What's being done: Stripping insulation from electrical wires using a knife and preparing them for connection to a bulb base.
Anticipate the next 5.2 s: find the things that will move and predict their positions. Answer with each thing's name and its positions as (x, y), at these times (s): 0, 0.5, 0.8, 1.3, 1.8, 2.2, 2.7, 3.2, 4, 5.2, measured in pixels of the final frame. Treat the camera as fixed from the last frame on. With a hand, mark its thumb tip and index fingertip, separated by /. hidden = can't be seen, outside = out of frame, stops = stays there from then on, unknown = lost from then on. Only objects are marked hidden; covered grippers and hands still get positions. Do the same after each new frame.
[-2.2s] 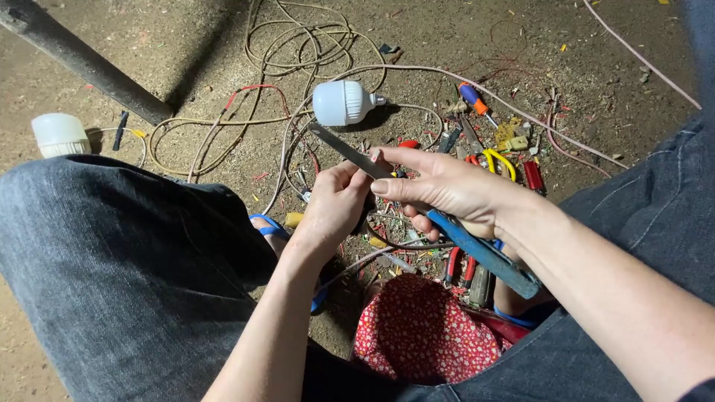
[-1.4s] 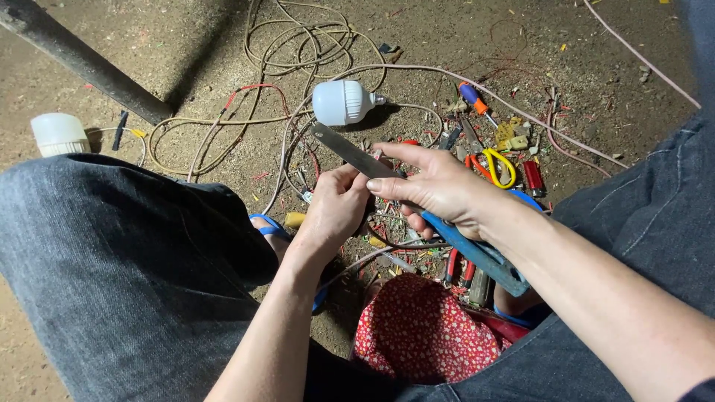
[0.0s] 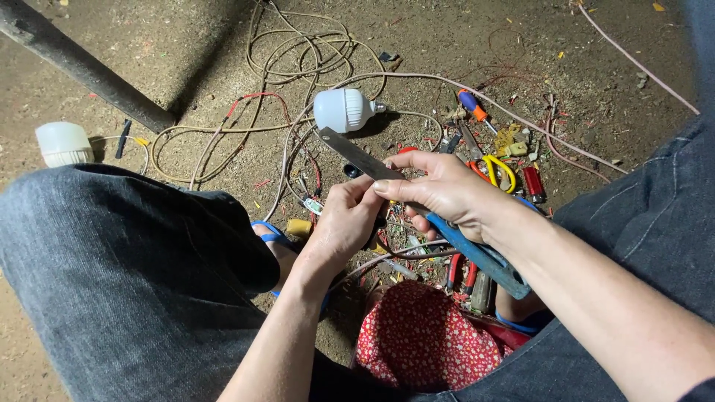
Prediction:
blue-handled knife: (425, 212) (427, 214) (428, 215) (427, 212) (481, 157) (442, 192) (438, 197) (434, 205) (416, 223) (404, 195)
pinkish-grey electrical cable: (397, 254) (399, 255) (400, 257) (400, 259) (397, 259) (392, 247) (388, 240) (388, 245) (386, 256) (394, 252)
black bulb socket: (377, 228) (380, 229) (383, 230) (387, 230) (383, 234) (366, 223) hidden hidden (351, 227) (355, 226)
left hand: (377, 182)/(394, 194) (380, 186)/(396, 196) (383, 186)/(395, 204) (386, 186)/(396, 213) (387, 189)/(400, 190) (365, 176)/(386, 174) (368, 169)/(367, 158) (358, 171)/(369, 165) (360, 183)/(371, 197) (359, 179)/(372, 181)
right hand: (385, 186)/(386, 168) (387, 186)/(390, 172) (386, 186)/(393, 177) (383, 181)/(394, 181) (449, 98)/(458, 123) (401, 148)/(384, 167) (398, 147)/(415, 172) (390, 162)/(369, 159) (374, 198)/(370, 169) (381, 183)/(382, 154)

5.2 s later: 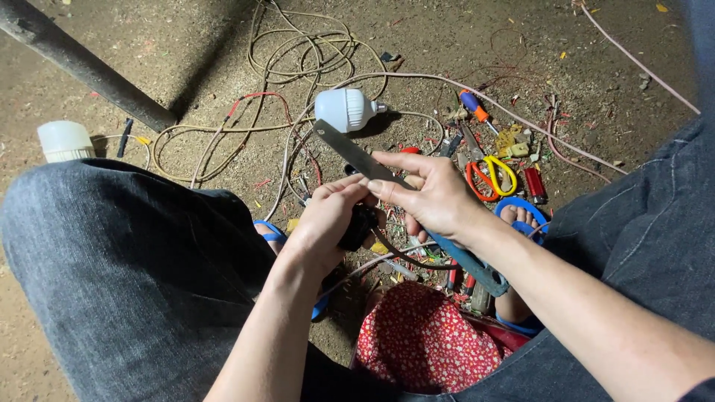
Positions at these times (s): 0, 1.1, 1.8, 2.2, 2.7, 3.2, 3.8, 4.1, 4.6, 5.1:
blue-handled knife: (407, 197) (433, 202) (447, 188) (429, 181) (441, 182) (463, 174) (451, 199) (453, 205) (453, 211) (447, 210)
pinkish-grey electrical cable: (397, 254) (389, 242) (374, 205) (356, 197) (381, 203) (389, 221) (382, 242) (385, 240) (389, 240) (383, 245)
black bulb socket: (357, 227) (358, 218) (330, 225) (316, 200) (328, 210) (359, 235) hidden hidden hidden hidden
left hand: (361, 180)/(375, 182) (370, 172)/(376, 168) (320, 218)/(324, 220) (309, 212)/(313, 215) (363, 129)/(376, 132) (371, 147)/(395, 151) (373, 171)/(386, 174) (375, 170)/(385, 174) (382, 178)/(389, 189) (387, 179)/(393, 189)
right hand: (383, 184)/(385, 155) (392, 160)/(384, 169) (411, 126)/(401, 139) (398, 131)/(388, 133) (409, 125)/(400, 132) (434, 112)/(388, 122) (406, 150)/(392, 155) (407, 159)/(388, 153) (405, 171)/(393, 167) (397, 179)/(393, 173)

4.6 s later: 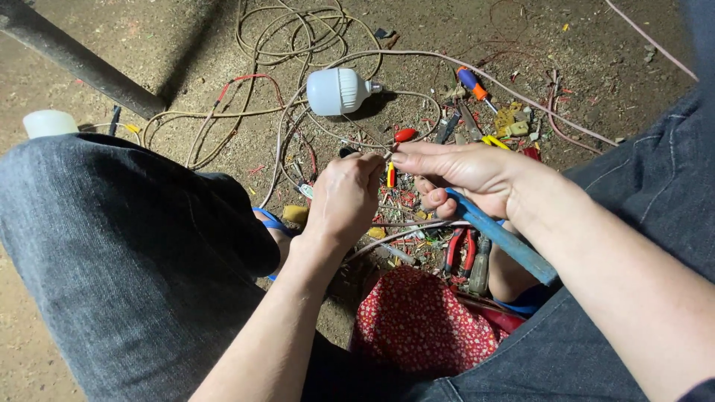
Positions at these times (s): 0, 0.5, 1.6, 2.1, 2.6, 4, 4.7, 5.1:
blue-handled knife: (451, 194) (444, 194) (436, 199) (433, 202) (425, 204) (453, 192) (451, 195) (445, 197)
pinkish-grey electrical cable: (385, 226) (379, 231) (373, 241) (373, 242) (373, 247) (373, 236) (374, 241) (374, 244)
left hand: (378, 162)/(385, 173) (383, 163)/(389, 173) (376, 152)/(382, 172) (376, 156)/(388, 167) (377, 165)/(390, 173) (378, 156)/(386, 154) stops
right hand: (401, 154)/(389, 151) (393, 162)/(389, 157) (389, 167)/(386, 147) (386, 169)/(388, 149) (380, 170)/(390, 154) (401, 158)/(384, 148) (402, 165)/(391, 148) (395, 166)/(387, 150)

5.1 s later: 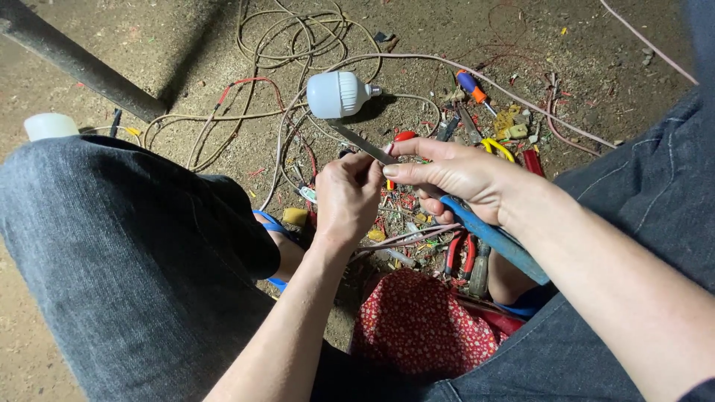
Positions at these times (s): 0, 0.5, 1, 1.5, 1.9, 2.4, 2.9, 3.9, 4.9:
blue-handled knife: (445, 200) (443, 203) (437, 203) (435, 204) (428, 204) (424, 200) (417, 193) (428, 203) (429, 204)
pinkish-grey electrical cable: (374, 247) (359, 262) (366, 254) (362, 262) (364, 267) (359, 262) (361, 265) (360, 251) (377, 270)
left hand: (374, 164)/(381, 159) (383, 166)/(393, 190) (377, 167)/(390, 184) (382, 172)/(397, 182) (380, 166)/(396, 175) (375, 160)/(392, 166) (373, 162)/(391, 166) (378, 166)/(388, 157) (386, 177)/(397, 192)
right hand: (395, 169)/(387, 153) (392, 176)/(387, 160) (388, 176)/(386, 156) (386, 173)/(387, 157) (380, 171)/(394, 140) (382, 171)/(382, 140) (382, 172)/(380, 140) (384, 165)/(381, 151) (391, 173)/(400, 164)

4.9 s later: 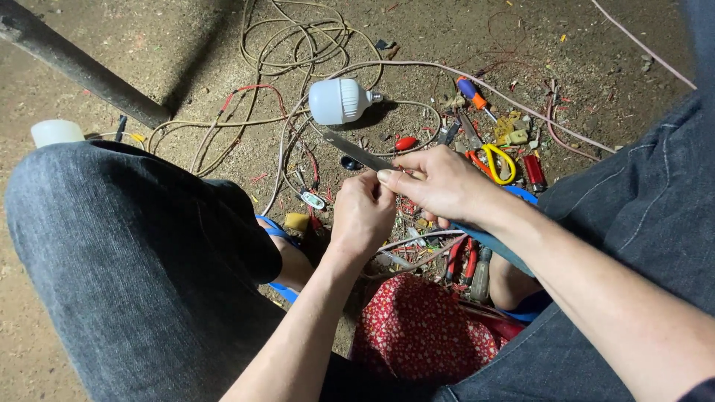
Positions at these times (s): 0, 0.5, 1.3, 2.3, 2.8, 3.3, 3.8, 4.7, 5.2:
pinkish-grey electrical cable: (378, 272) (363, 271) (360, 264) (361, 267) (364, 269) (365, 272) (366, 274) (362, 261) (364, 262)
left hand: (386, 180)/(397, 195) (369, 167)/(387, 172) (372, 159)/(389, 172) (373, 166)/(389, 171) (375, 173)/(393, 172) (379, 177)/(396, 177) (379, 177)/(394, 171) (379, 164)/(395, 184) (382, 165)/(387, 176)
right hand: (391, 176)/(400, 167) (381, 179)/(392, 152) (384, 179)/(382, 140) (387, 182)/(384, 151) (390, 180)/(388, 157) (390, 180)/(388, 160) (391, 176)/(389, 162) (396, 181)/(394, 149) (394, 182)/(387, 143)

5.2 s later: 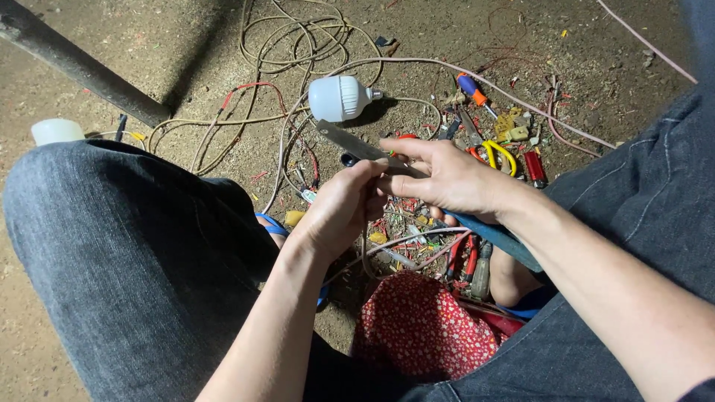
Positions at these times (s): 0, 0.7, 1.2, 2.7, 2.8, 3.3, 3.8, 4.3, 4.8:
blue-handled knife: (431, 194) (418, 171) (405, 174) (426, 203) (426, 203) (422, 202) (457, 176) (436, 176) (434, 178)
left hand: (383, 163)/(388, 175) (372, 156)/(384, 166) (377, 157)/(382, 182) (379, 146)/(382, 179) (379, 145)/(384, 177) (377, 148)/(387, 179) (359, 143)/(386, 153) (370, 158)/(388, 150) (356, 147)/(369, 145)
right hand: (395, 181)/(388, 142) (388, 177)/(382, 143) (391, 183)/(382, 156) (389, 166)/(382, 154) (388, 165)/(381, 156) (388, 166)/(381, 160) (427, 125)/(429, 135) (397, 124)/(393, 149) (395, 123)/(396, 145)

